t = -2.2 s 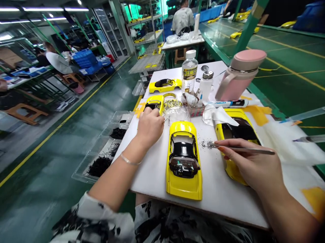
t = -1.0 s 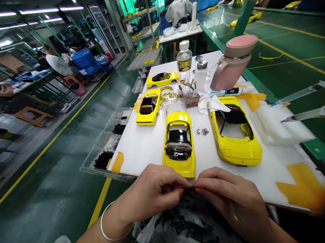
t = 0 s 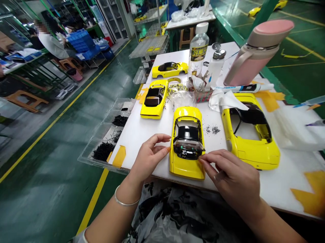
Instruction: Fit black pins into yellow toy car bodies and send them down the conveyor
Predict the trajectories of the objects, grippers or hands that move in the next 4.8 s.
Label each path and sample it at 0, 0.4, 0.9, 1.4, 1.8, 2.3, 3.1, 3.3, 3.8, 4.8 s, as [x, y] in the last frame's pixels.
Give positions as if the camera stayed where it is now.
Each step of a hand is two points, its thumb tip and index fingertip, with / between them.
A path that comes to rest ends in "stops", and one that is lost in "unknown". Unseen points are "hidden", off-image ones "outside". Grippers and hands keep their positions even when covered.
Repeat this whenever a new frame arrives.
metal tweezers: [217, 188] [202, 170] [201, 169] [220, 169] [238, 170] [264, 171] [239, 129] [237, 130] [235, 129] [232, 133]
left hand: [171, 146]/[170, 138] [173, 144]/[170, 134] [177, 152]/[174, 130] [177, 152]/[176, 128] [177, 152]/[175, 129] [180, 148]/[172, 126] [179, 148]/[175, 131] stops
right hand: [203, 158]/[201, 160] [199, 157]/[197, 160] [200, 157]/[197, 159] [208, 161]/[202, 157] [205, 163]/[198, 157] [242, 159]/[226, 159] [216, 131]/[216, 130] [215, 132]/[215, 130] [213, 130]/[214, 130] [212, 133]/[212, 135]

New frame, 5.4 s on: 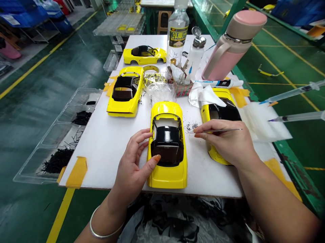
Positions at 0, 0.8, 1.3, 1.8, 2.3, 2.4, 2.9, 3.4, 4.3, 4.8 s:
metal tweezers: [216, 131] [213, 132] [214, 128] [212, 127] [211, 127] [211, 127] [213, 126] [211, 125] [213, 126] [207, 124]

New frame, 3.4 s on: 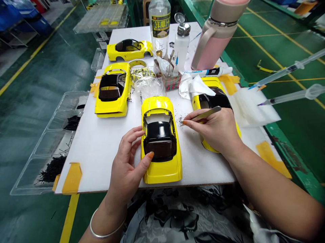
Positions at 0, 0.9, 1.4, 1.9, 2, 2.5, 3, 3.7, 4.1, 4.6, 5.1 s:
metal tweezers: [201, 116] [204, 117] [198, 115] [201, 118] [206, 118] [208, 119] [207, 119] [202, 126] stops
right hand: [184, 120]/[185, 123] [186, 122]/[185, 125] [185, 121]/[184, 123] [187, 124]/[187, 125] [189, 123]/[188, 125] [189, 123]/[188, 124] [189, 123]/[187, 124] [186, 127]/[183, 130] stops

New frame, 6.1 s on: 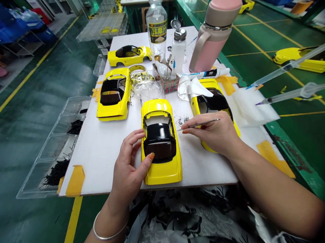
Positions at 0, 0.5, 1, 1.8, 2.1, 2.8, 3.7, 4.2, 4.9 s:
metal tweezers: [199, 125] [198, 124] [198, 126] [202, 167] [202, 169] [192, 150] [190, 154] stops
right hand: [183, 129]/[182, 130] [182, 128]/[181, 130] [183, 128]/[183, 131] [196, 157]/[182, 154] [198, 158]/[182, 154] [191, 147]/[178, 136] [190, 149]/[179, 137] [188, 150]/[178, 138] [187, 150]/[178, 138]

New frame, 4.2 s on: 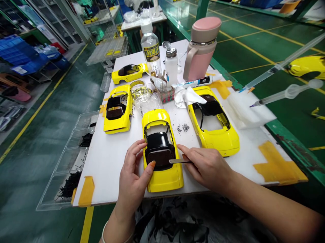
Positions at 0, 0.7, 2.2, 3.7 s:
yellow toy car body with black roof: [160, 148] hidden [160, 148] [160, 155]
metal tweezers: [188, 161] [188, 161] [184, 138] hidden
right hand: [187, 156]/[177, 145] [186, 156]/[177, 145] [171, 144]/[173, 147] [161, 137]/[168, 143]

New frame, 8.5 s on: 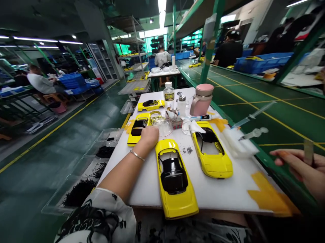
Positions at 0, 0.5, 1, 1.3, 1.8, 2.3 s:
metal tweezers: hidden [270, 138] [272, 146] [275, 154] [258, 175] [259, 186]
syringe with purple needle hub: [252, 134] [253, 132] [293, 134] [246, 158] [236, 183] [232, 195]
left hand: [161, 135]/[156, 133] [153, 134]/[153, 133] [142, 136]/[145, 135] [161, 165]/[166, 161] [174, 187]/[191, 175] [171, 183]/[185, 169]

